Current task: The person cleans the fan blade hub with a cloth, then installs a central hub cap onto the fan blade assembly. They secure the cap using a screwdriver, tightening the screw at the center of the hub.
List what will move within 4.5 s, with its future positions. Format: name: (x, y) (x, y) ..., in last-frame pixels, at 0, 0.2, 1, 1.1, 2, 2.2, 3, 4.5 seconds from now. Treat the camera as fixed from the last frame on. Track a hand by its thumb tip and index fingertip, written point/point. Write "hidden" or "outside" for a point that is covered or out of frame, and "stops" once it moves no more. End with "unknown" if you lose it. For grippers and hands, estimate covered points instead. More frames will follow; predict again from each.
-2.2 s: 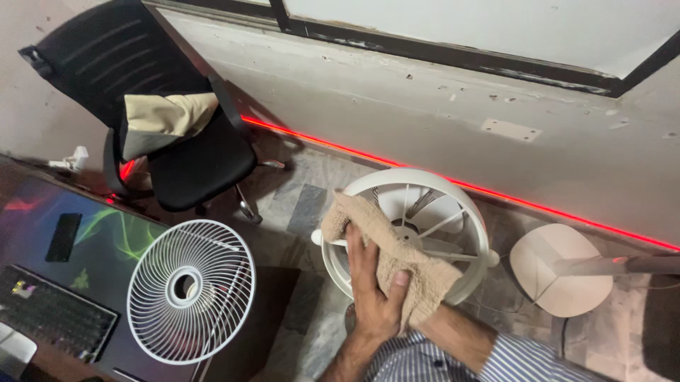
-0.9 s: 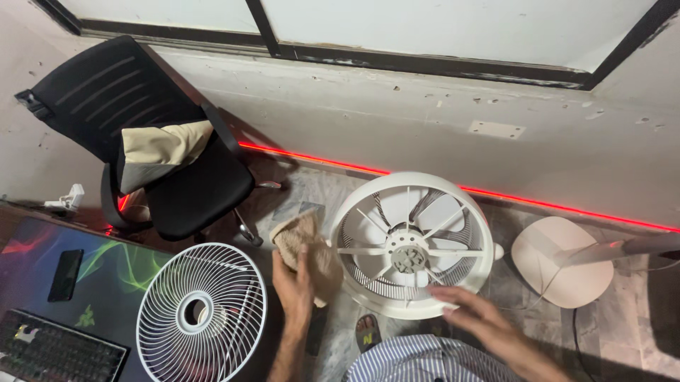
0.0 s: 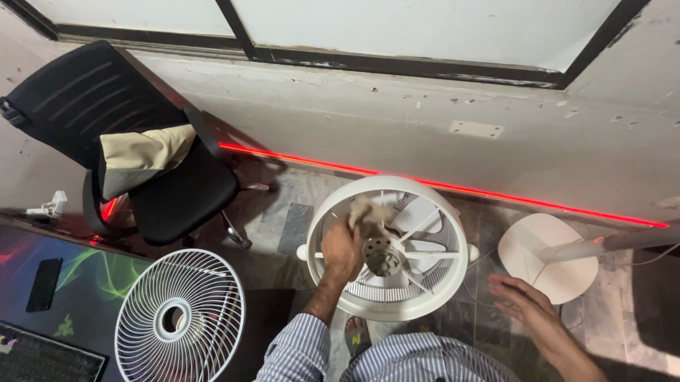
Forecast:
beige cleaning cloth: (369, 215) (383, 214) (376, 253) (348, 272) (361, 264) (383, 248) (376, 261) (319, 305)
left hand: (360, 230)/(353, 225) (389, 236)/(381, 222) (368, 275)/(365, 260) (346, 281)/(341, 269) (351, 273)/(350, 261) (379, 264)/(377, 251) (375, 263)/(373, 263) (298, 292)/(314, 297)
right hand: (506, 288)/(493, 280) (514, 286)/(500, 278) (438, 264)/(437, 245) (418, 265)/(418, 247) (394, 260)/(394, 251) (395, 260)/(393, 249) (394, 263)/(399, 254) (400, 251)/(394, 255)

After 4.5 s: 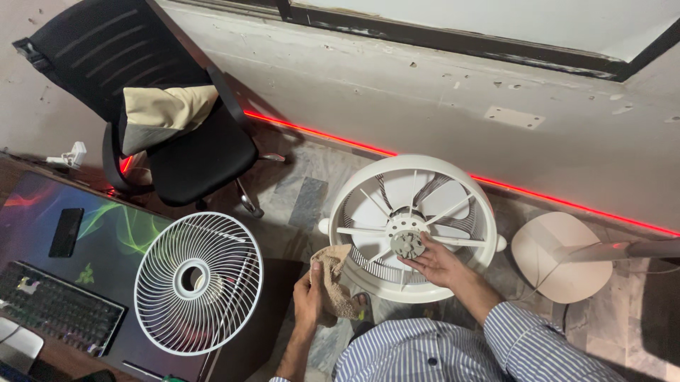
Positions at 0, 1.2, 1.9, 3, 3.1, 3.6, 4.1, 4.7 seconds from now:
beige cleaning cloth: (336, 280) (440, 195) (363, 275) (448, 283) (440, 278) (526, 280) (430, 248) (229, 352)
white fan head with blades: (411, 228) (411, 228) (407, 221) (406, 223) (407, 223) (408, 220) (421, 215) (421, 215)
left hand: (316, 265)/(330, 271) (451, 231)/(424, 195) (375, 291)/(377, 275) (440, 278)/(437, 270) (457, 275)/(451, 267) (498, 288)/(504, 277) (439, 283)/(439, 261) (182, 345)/(188, 344)
right hand: (422, 234)/(413, 237) (458, 208)/(413, 203) (496, 210)/(496, 187) (490, 211)/(492, 185) (491, 211)/(492, 186) (492, 208)/(493, 183) (449, 237)/(425, 225) (290, 351)/(276, 340)

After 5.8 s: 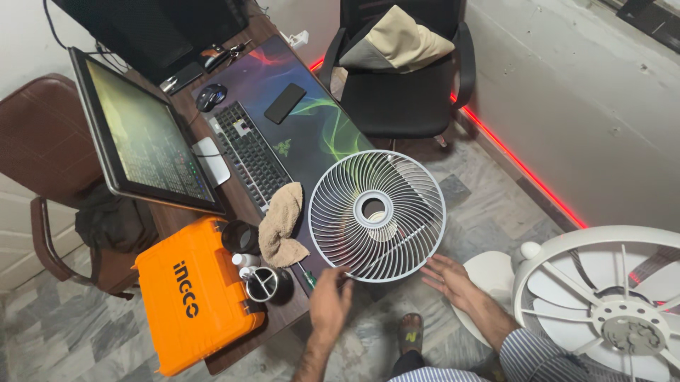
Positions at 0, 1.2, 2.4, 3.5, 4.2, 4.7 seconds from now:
round white fan grille: (376, 214) (359, 185) (369, 204) stops
cream plastic ring plate: (382, 227) (378, 228) (364, 197) (358, 197) (360, 200) (363, 192)
cream round hub cap: hidden (378, 228) (369, 201) stops
left hand: (353, 282)/(347, 266) (352, 253)/(350, 241) (365, 275)/(368, 269) (362, 213)/(351, 204) (357, 213)/(351, 203) (356, 208)/(346, 192)
right hand: (431, 260)/(431, 255) (375, 250)/(387, 216) (368, 219)/(374, 187) (367, 218)/(373, 194) (374, 200)/(377, 196) (383, 190)/(380, 191)

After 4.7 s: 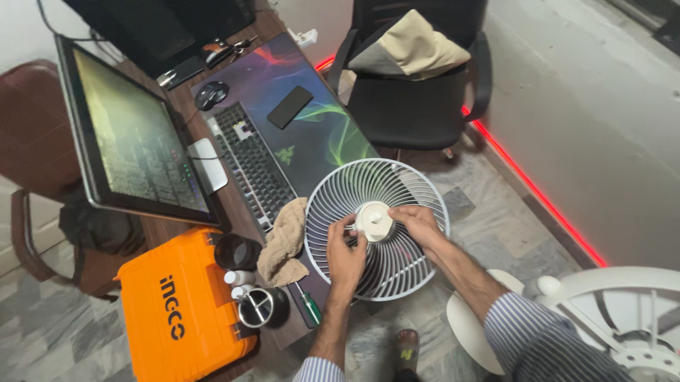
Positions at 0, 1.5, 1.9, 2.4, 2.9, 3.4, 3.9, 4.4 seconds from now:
cream plastic ring plate: (374, 221) outside hidden outside outside outside outside outside
left hand: (363, 234)/(354, 216) outside unknown
right hand: (392, 213)/(388, 213) outside outside outside outside outside outside outside

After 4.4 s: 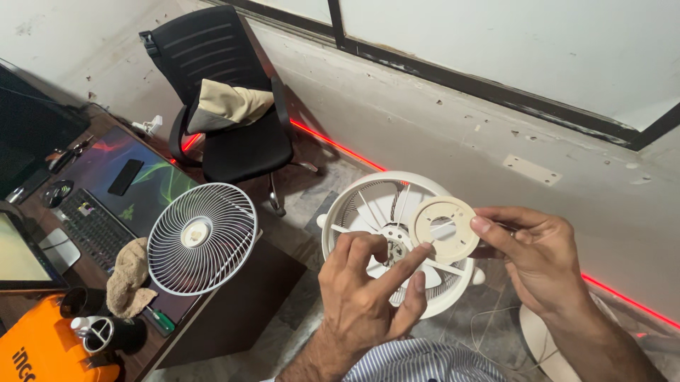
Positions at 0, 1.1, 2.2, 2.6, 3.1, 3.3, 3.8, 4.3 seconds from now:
white fan head with blades: (397, 244) (397, 244) (397, 244) (378, 239) (383, 249) (382, 250) (387, 246) (387, 246)
cream plastic ring plate: (444, 230) (359, 285) (353, 246) (293, 230) (311, 236) (319, 238) (340, 245) (343, 244)
left hand: (421, 274)/(427, 244) (368, 304)/(347, 266) (357, 234)/(363, 245) (301, 226)/(304, 230) (299, 242)/(315, 255) (304, 243)/(312, 256) (347, 260)/(333, 232) (352, 264)/(341, 231)
right hand: (484, 226)/(477, 213) (403, 278)/(404, 264) (398, 253)/(400, 258) (431, 234)/(449, 223) (446, 215)/(452, 209) (444, 217)/(451, 210) (370, 276)/(382, 236) (373, 269)/(382, 234)

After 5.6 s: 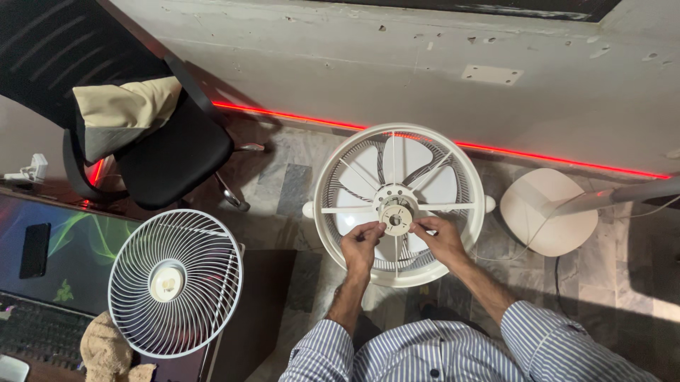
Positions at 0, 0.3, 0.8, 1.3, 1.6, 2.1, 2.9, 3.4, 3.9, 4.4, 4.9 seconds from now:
right hand: (412, 229)/(413, 224) (412, 229)/(414, 225) (411, 221)/(414, 218) (412, 221)/(414, 219) (412, 222)/(414, 219) (412, 221)/(413, 219) (412, 221)/(413, 219) (412, 224)/(415, 219) (416, 231)/(414, 223) (413, 214)/(413, 208) (415, 224)/(414, 214)

